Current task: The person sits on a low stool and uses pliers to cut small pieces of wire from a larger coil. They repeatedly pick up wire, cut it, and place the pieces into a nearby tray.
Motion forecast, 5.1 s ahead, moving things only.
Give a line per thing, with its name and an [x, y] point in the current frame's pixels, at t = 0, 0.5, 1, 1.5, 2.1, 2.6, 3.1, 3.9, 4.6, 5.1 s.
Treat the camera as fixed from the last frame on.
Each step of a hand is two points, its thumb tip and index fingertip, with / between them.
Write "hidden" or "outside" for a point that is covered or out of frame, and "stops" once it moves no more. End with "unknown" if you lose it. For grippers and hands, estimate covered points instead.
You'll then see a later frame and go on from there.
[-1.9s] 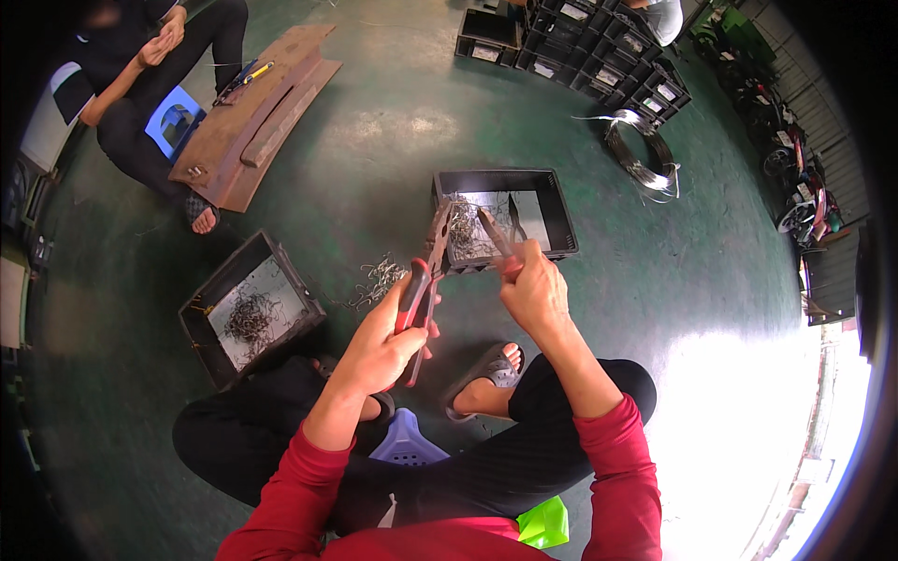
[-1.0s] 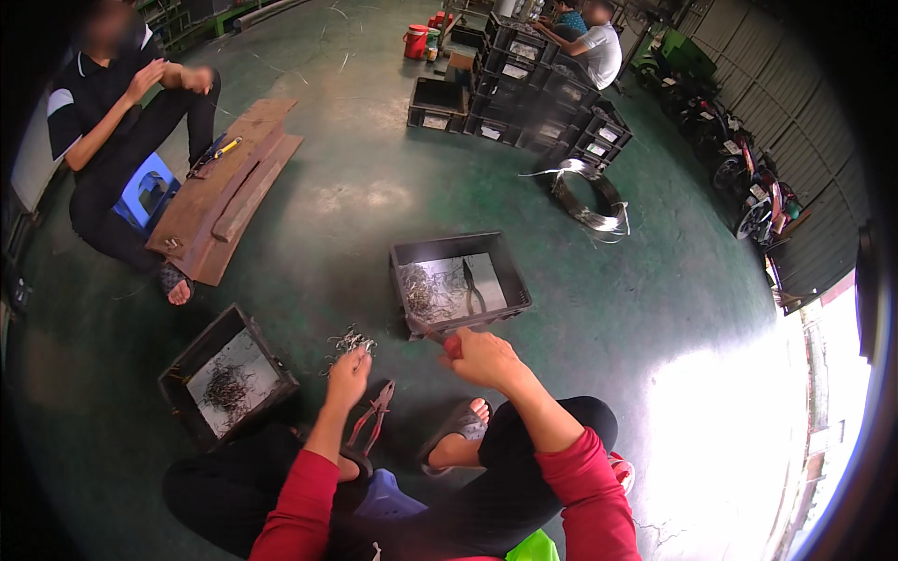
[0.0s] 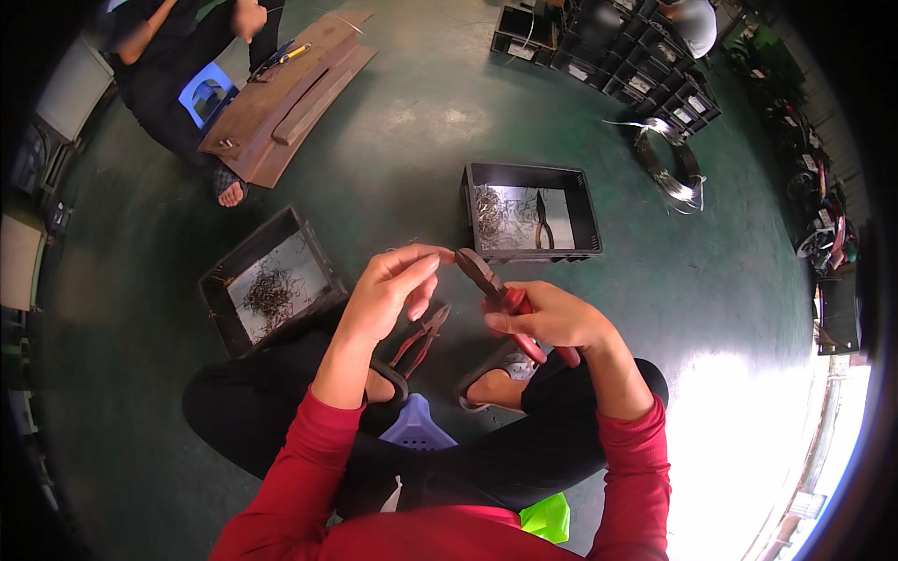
red-handled combination pliers: [511, 302] [506, 309] [506, 304] [505, 299] [504, 294] [501, 294] [509, 296] [466, 296] [491, 281] [490, 286]
small curved wire piece: [455, 255] [447, 262] [448, 260] hidden hidden hidden [453, 270] [417, 229] [439, 237] [438, 248]
left hand: [432, 257]/[450, 258] [440, 263]/[460, 259] [440, 265]/[461, 260] [444, 271]/[464, 262] [448, 266]/[467, 255] [451, 271]/[469, 262] [441, 274]/[444, 268] [397, 234]/[396, 230] [397, 235]/[415, 217] [421, 251]/[445, 248]
right hand: [488, 323]/[490, 314] [484, 327]/[492, 323] [484, 324]/[494, 321] [488, 313]/[500, 307] [485, 303]/[499, 293] [489, 304]/[501, 292] [499, 313]/[506, 290] [445, 308]/[440, 315] [471, 299]/[488, 293] [471, 303]/[481, 290]

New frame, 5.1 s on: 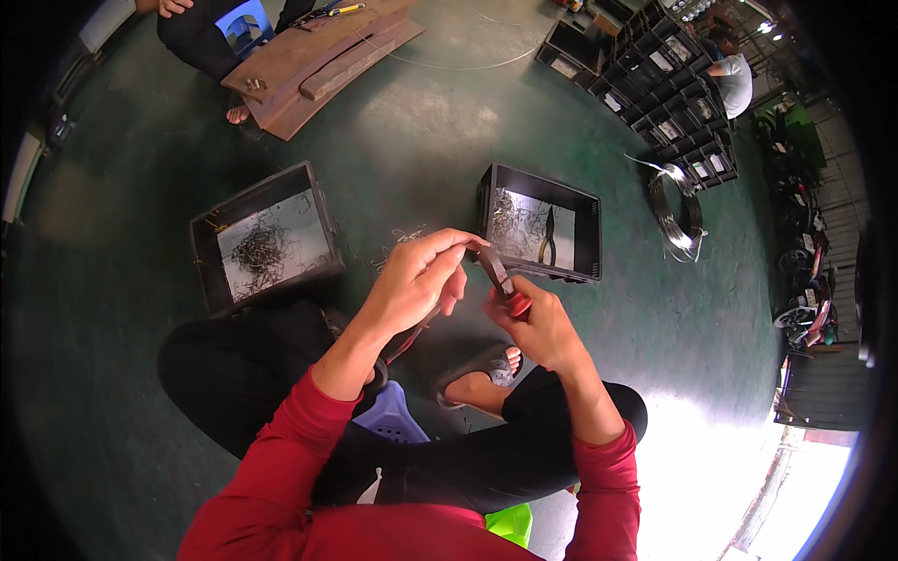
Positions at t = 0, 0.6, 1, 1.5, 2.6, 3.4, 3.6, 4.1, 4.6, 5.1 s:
red-handled combination pliers: [512, 296] [514, 300] [517, 302] [518, 303] [604, 294] [618, 319] [615, 320] [598, 315] [581, 313] [533, 309]
small curved wire piece: [473, 247] [477, 255] [480, 254] hidden [497, 226] hidden hidden hidden hidden hidden
left hand: [461, 247]/[483, 249] [467, 251]/[493, 254] [471, 256]/[495, 256] [477, 259]/[497, 260] [495, 233]/[492, 239] [391, 228]/[391, 226] [387, 234]/[385, 232] [389, 244]/[387, 242] [390, 249]/[391, 237] [453, 217]/[451, 207]
right hand: [491, 308]/[501, 297] [494, 316]/[503, 308] [497, 314]/[505, 305] [494, 309]/[509, 300] [589, 310]/[602, 300] [607, 329]/[615, 310] [603, 329]/[613, 310] [591, 322]/[602, 314] [579, 324]/[589, 311] [512, 324]/[511, 321]

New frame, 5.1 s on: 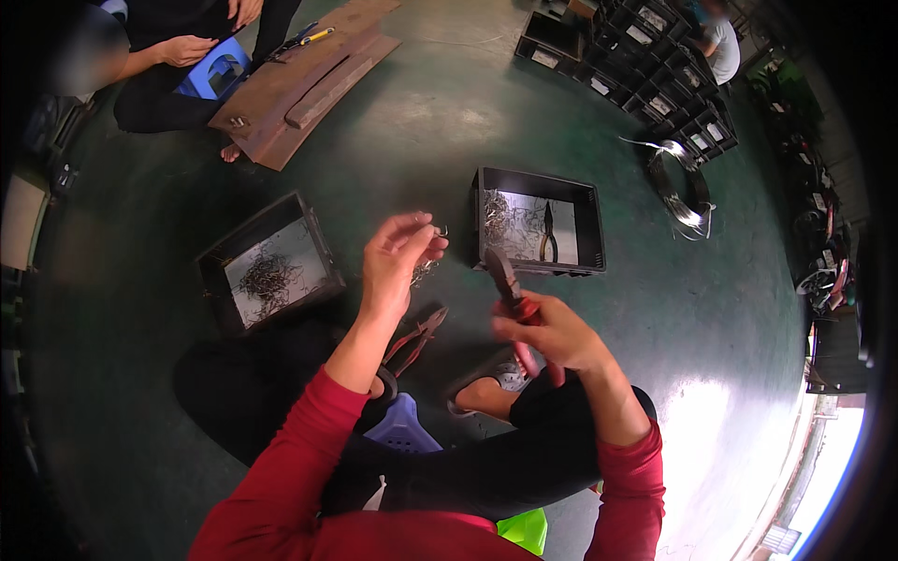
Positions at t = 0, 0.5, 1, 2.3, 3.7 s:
red-handled combination pliers: [521, 310] [482, 327] [485, 328] [533, 293] [528, 296]
red-and-black-handled pliers: [415, 341] [415, 341] [415, 341] [418, 335] [456, 279]
small hooked wire piece: [441, 233] [440, 234] [436, 247] [500, 210] [501, 218]
left hand: [429, 228]/[427, 218] [428, 238]/[430, 226] [440, 247]/[443, 239] [414, 357]/[409, 325] [442, 313]/[445, 294]
right hand: [498, 328]/[501, 325] [456, 338]/[447, 333] [461, 333]/[452, 344] [509, 287]/[517, 318] [504, 290]/[517, 313]

